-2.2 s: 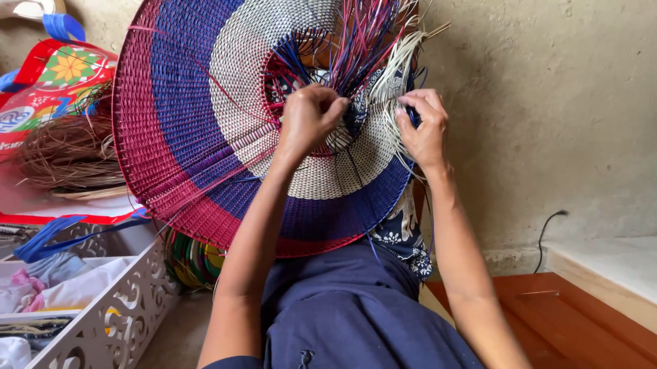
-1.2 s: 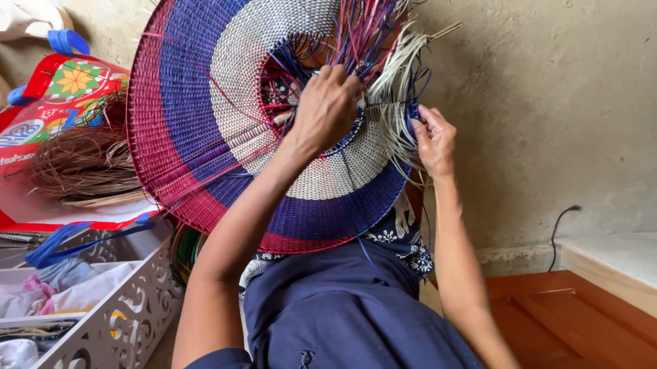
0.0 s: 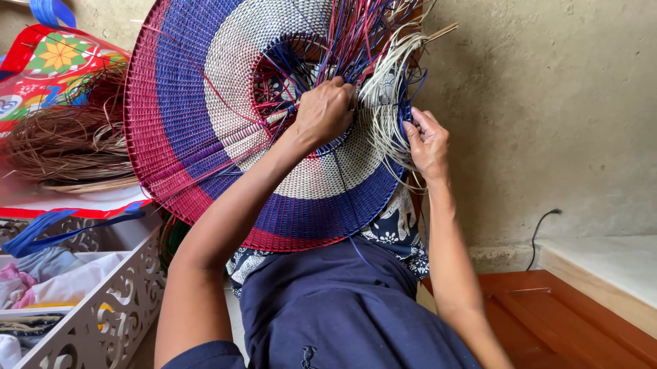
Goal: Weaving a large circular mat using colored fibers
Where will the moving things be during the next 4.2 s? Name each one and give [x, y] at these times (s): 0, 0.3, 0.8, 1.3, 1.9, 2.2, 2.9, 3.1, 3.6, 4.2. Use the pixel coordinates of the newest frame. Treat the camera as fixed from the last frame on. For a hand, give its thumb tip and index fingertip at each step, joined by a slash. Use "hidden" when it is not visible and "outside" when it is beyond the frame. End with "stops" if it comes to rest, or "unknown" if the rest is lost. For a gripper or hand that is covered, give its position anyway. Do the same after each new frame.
left hand: [344, 107]/[345, 105] [345, 111]/[340, 108] outside [352, 108]/[352, 109] [350, 100]/[348, 104] [351, 106]/[353, 110] [354, 110]/[356, 113] [354, 112]/[362, 116] [351, 107]/[351, 107] [370, 112]/[344, 117]

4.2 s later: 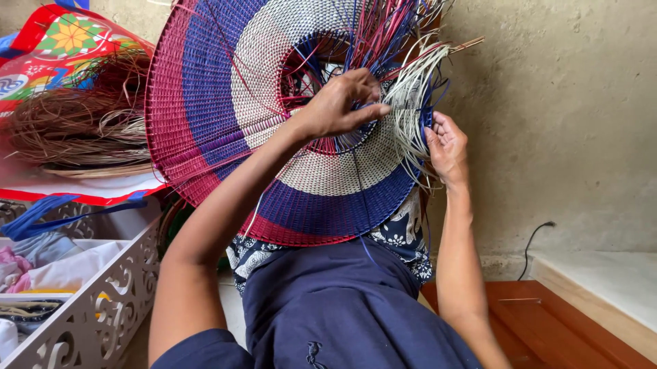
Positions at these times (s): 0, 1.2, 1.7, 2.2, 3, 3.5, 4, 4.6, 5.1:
round striped woven mat: [289, 101] [273, 100] stops
left hand: [389, 113]/[361, 117] [400, 105]/[362, 112] [395, 112]/[360, 111] stops
right hand: [425, 132]/[428, 112] [414, 128]/[423, 113] [406, 132]/[409, 132] [419, 106]/[413, 106] [404, 127]/[408, 122] [411, 100]/[402, 101] [416, 90]/[413, 82] [417, 99]/[417, 101] [412, 118]/[416, 127]

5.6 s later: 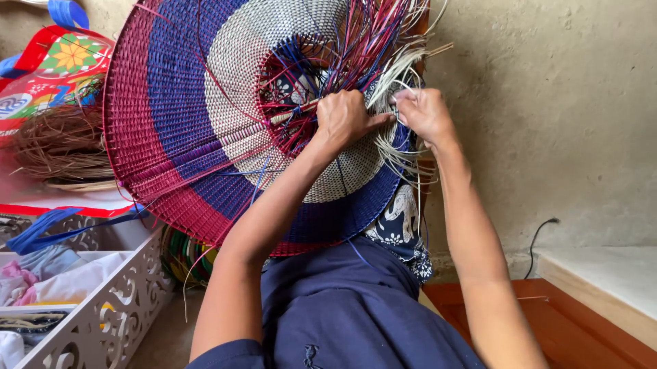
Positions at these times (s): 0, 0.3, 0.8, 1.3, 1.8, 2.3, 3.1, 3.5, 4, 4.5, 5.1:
right hand: [398, 104]/[391, 101] [400, 92]/[400, 79] [400, 100]/[399, 96] [384, 133]/[382, 125] [401, 123]/[405, 120] [404, 96]/[396, 103] [399, 103]/[400, 104] [400, 104]/[404, 104] [398, 99]/[402, 100] [406, 103]/[409, 95] [417, 127]/[426, 136]

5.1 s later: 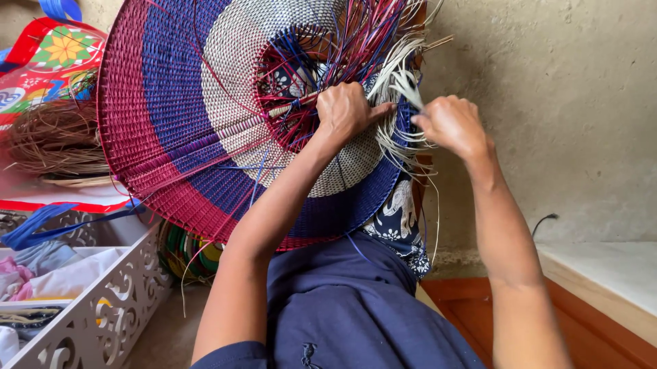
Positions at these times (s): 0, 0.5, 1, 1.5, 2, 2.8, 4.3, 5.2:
right hand: [415, 121]/[425, 130] [400, 83]/[391, 86] [403, 91]/[403, 93] [398, 91]/[402, 95] [395, 99]/[398, 104] [405, 109]/[399, 108] [381, 133]/[389, 135] [399, 75]/[398, 72]

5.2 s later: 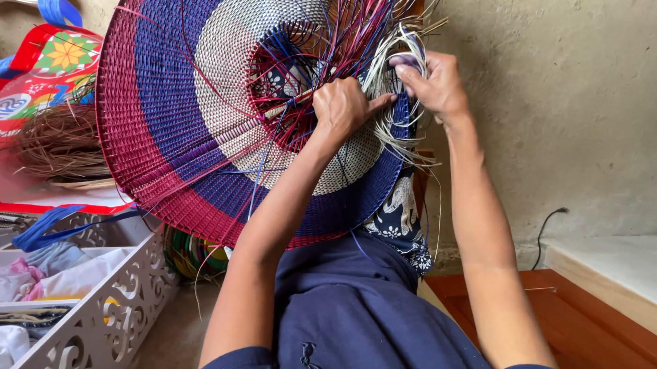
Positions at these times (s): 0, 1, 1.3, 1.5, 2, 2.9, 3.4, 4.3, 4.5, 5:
right hand: [400, 71]/[399, 67] [405, 75]/[415, 76] [405, 97]/[413, 110] [403, 90]/[411, 86] [409, 84]/[403, 60] [458, 101]/[428, 66] [642, 73]/[559, 40] [504, 146]/[506, 132] [414, 73]/[417, 86] [380, 60]/[404, 68]

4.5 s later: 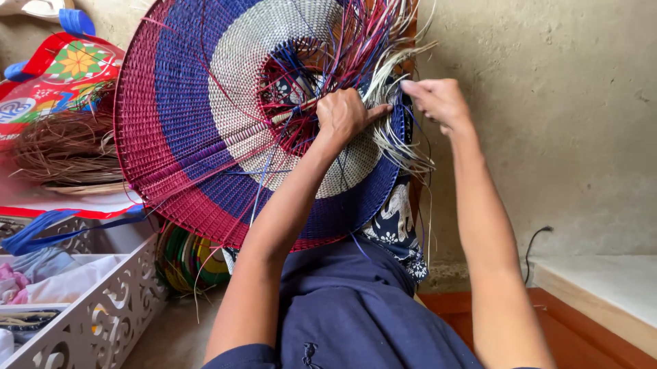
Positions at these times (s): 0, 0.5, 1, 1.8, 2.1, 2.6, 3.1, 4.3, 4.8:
left hand: [390, 108]/[347, 118] [391, 108]/[350, 117] [389, 106]/[354, 113] [379, 112]/[350, 120] [352, 95]/[340, 109] [326, 87]/[311, 94] [343, 111]/[337, 114] [338, 97]/[326, 107] [337, 101]/[324, 109]
right hand: [407, 87]/[410, 98] [376, 74]/[399, 82] outside [401, 106]/[402, 101] [402, 107]/[402, 102] [404, 113]/[401, 104] [407, 116]/[402, 108] [405, 121]/[401, 114] [402, 110]/[408, 106]

